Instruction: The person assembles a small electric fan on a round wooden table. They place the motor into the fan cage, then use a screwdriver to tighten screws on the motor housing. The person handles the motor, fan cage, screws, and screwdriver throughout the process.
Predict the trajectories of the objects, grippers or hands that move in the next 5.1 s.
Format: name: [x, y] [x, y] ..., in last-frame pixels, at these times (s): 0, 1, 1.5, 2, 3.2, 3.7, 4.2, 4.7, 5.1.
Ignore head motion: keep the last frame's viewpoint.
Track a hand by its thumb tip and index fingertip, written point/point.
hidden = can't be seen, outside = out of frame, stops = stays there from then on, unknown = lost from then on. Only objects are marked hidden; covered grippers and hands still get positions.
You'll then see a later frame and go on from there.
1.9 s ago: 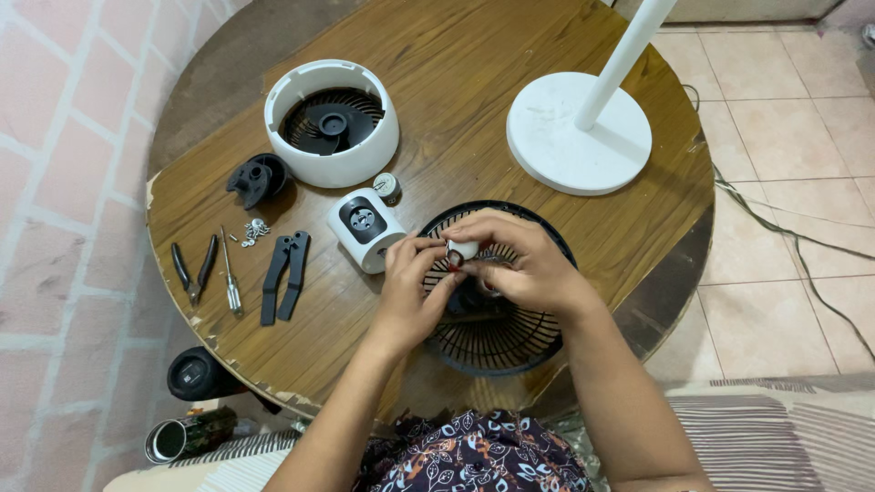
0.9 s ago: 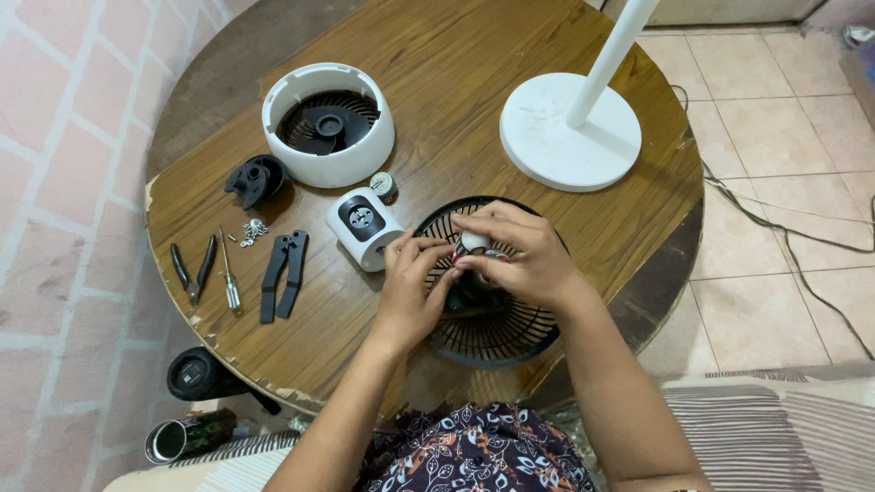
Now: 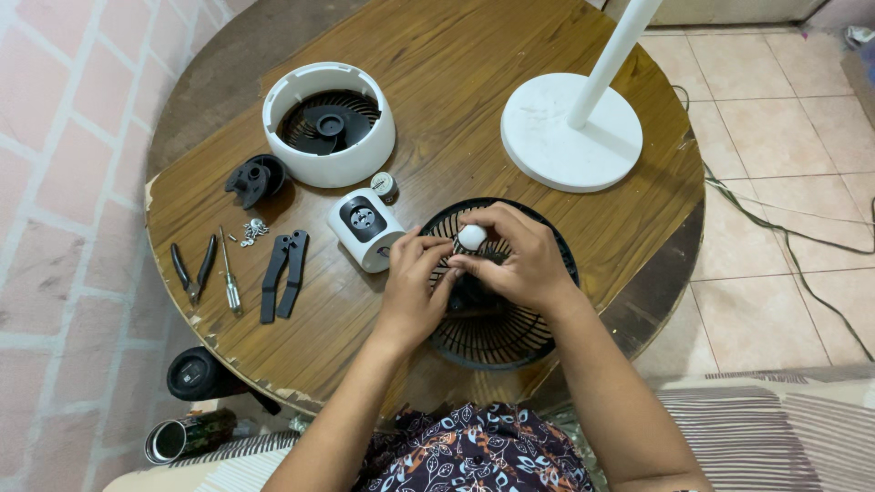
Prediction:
red, white and black handled screwdriver: [466, 243] [471, 245] [482, 236] [519, 226] [556, 237] [558, 239] [540, 236] stops
black fan cage with motor: [492, 283] [493, 285] [492, 285] [479, 276] [463, 259] [464, 254] stops
left hand: [456, 272]/[452, 246] [457, 272]/[456, 247] [426, 278]/[447, 234] [406, 269]/[401, 223] [389, 249]/[395, 211] [394, 249]/[390, 210] [337, 260]/[332, 227] [233, 303]/[217, 289] [221, 292]/[214, 289]
right hand: [453, 261]/[467, 218] [454, 263]/[472, 221] [461, 252]/[483, 198] [533, 237]/[566, 230] [547, 258]/[567, 236] [551, 252]/[569, 236] [499, 262]/[498, 243] [325, 310]/[313, 286] [278, 306]/[269, 287]

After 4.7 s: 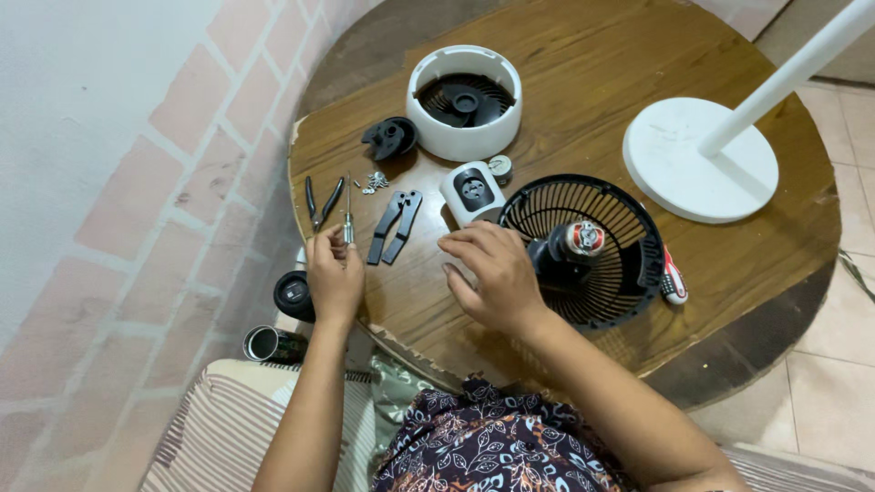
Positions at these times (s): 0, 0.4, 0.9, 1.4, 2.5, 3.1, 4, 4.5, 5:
red, white and black handled screwdriver: [669, 273] [669, 273] [669, 273] [669, 273] [669, 273] [669, 273] [669, 273] [708, 255] [747, 244]
small metal screw: hidden hidden hidden hidden hidden [411, 226] [561, 234] [565, 223] [537, 222]
left hand: [351, 245]/[341, 229] [338, 234]/[332, 229] [334, 226]/[329, 223] [335, 225]/[331, 220] [333, 228]/[331, 225] [409, 234]/[420, 236] [554, 239]/[553, 237] [558, 227]/[559, 223] [529, 221]/[532, 218]
right hand: [449, 268]/[446, 244] [394, 257]/[390, 238] [381, 198]/[383, 192] [371, 187]/[372, 176] [370, 190]/[376, 185] [416, 229]/[422, 222] [660, 253]/[661, 252] [646, 265]/[664, 262] [658, 260]/[671, 249]

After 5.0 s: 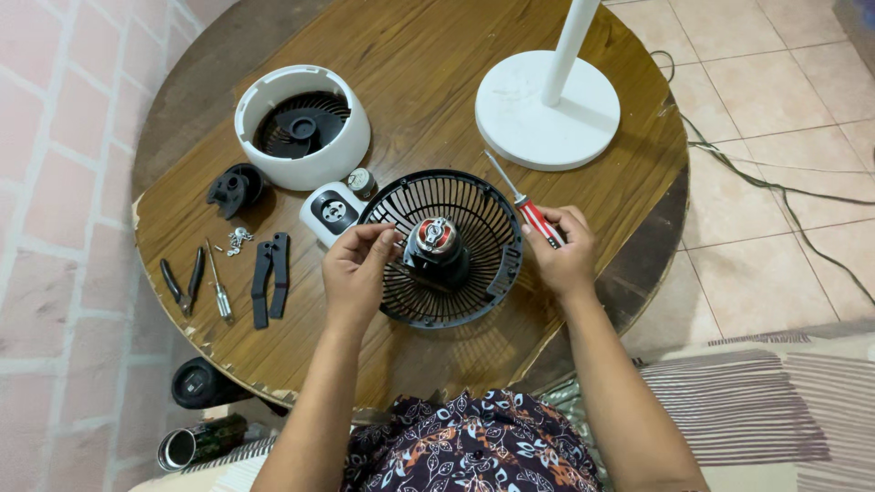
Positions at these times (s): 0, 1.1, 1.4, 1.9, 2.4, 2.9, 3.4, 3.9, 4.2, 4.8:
red, white and black handled screwdriver: [533, 216] [457, 255] [456, 255] [462, 255] [469, 242] [467, 239] [448, 253] [440, 245] [424, 242] [409, 232]
small metal screw: [396, 232] [376, 236] [376, 236] [378, 236] [385, 216] [392, 226] [402, 263] [398, 264] hidden hidden
left hand: [387, 234]/[391, 229] [361, 232]/[371, 239] [364, 233]/[372, 236] [347, 228]/[352, 221] [376, 251]/[362, 225] [385, 254]/[374, 226] [388, 258]/[374, 227] [390, 259]/[376, 228] [383, 260]/[369, 232] [378, 267]/[353, 234]
right hand: [527, 226]/[535, 211] [467, 273]/[463, 245] [463, 272]/[461, 245] [470, 273]/[467, 243] [490, 262]/[488, 239] [482, 251]/[493, 234] [448, 255]/[458, 239] [434, 250]/[442, 214] [435, 244]/[416, 198] [392, 254]/[409, 222]

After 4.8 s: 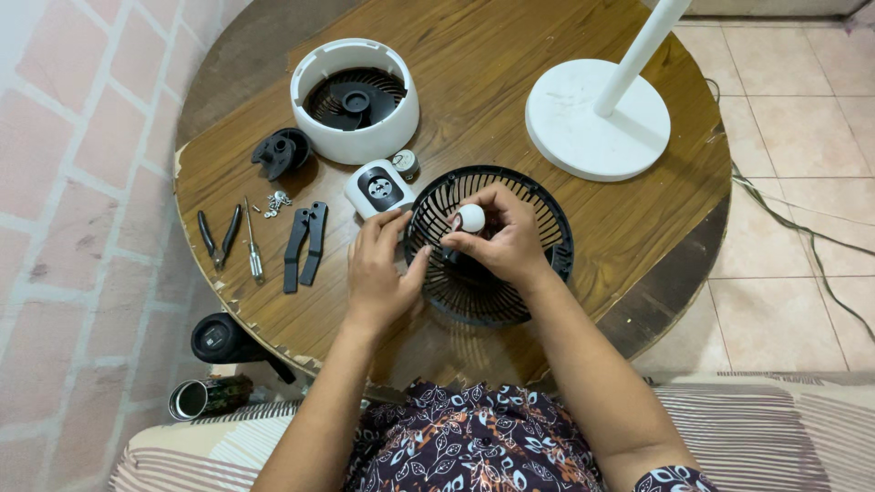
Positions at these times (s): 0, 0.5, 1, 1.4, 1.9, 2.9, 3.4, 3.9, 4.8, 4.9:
left hand: [426, 250]/[407, 214] [457, 253]/[447, 234] [463, 259]/[447, 228] [456, 256]/[452, 233] [460, 257]/[446, 237] [457, 258]/[454, 236] [458, 261]/[446, 234] [455, 257]/[455, 233] [455, 258]/[442, 233] [454, 254]/[438, 235]
right hand: [445, 239]/[465, 211] [439, 253]/[467, 215] [458, 241]/[463, 217] [479, 237]/[465, 208] [453, 249]/[471, 223] [454, 254]/[469, 220] [452, 250]/[471, 223] [464, 245]/[460, 210] [445, 252]/[453, 217] [440, 258]/[455, 223]

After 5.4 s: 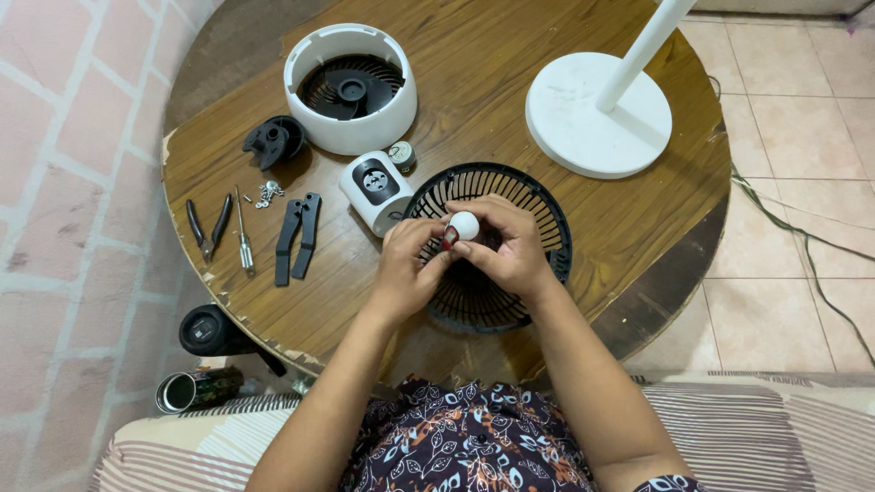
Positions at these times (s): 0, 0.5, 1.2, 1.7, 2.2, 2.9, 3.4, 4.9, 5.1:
right hand: [454, 248]/[452, 208] [450, 250]/[461, 222] [450, 250]/[472, 225] [462, 249]/[458, 213] [449, 251]/[471, 225] [452, 252]/[459, 219] [445, 256]/[477, 228] [444, 260]/[475, 230] [461, 256]/[464, 220]

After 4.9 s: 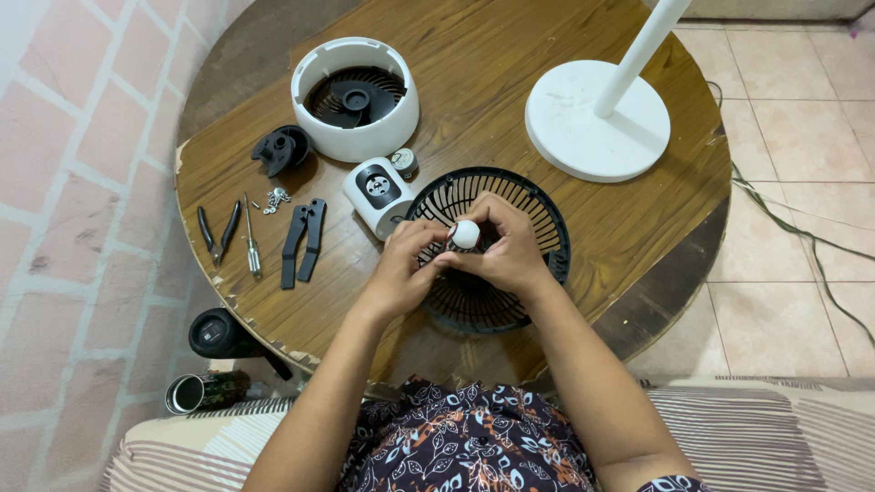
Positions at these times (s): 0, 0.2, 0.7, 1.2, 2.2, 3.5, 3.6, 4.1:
red, white and black handled screwdriver: [461, 238] [462, 234] [456, 238] [457, 238] [541, 240] [592, 223] stops
black fan cage with motor: [487, 250] [487, 249] [487, 250] [487, 250] [485, 246] [506, 222] [507, 222] [513, 223]
left hand: [449, 259]/[448, 235] [450, 258]/[449, 235] [451, 256]/[440, 240] [449, 259]/[442, 239] [468, 270]/[455, 225] [489, 244]/[479, 214] [489, 242]/[480, 214] [494, 236]/[484, 214]
right hand: [439, 260]/[469, 230] [456, 256]/[458, 220] [446, 258]/[458, 226] [441, 260]/[463, 228] [578, 237]/[584, 209] [591, 241]/[608, 228] [588, 240]/[604, 226] [595, 241]/[611, 228]

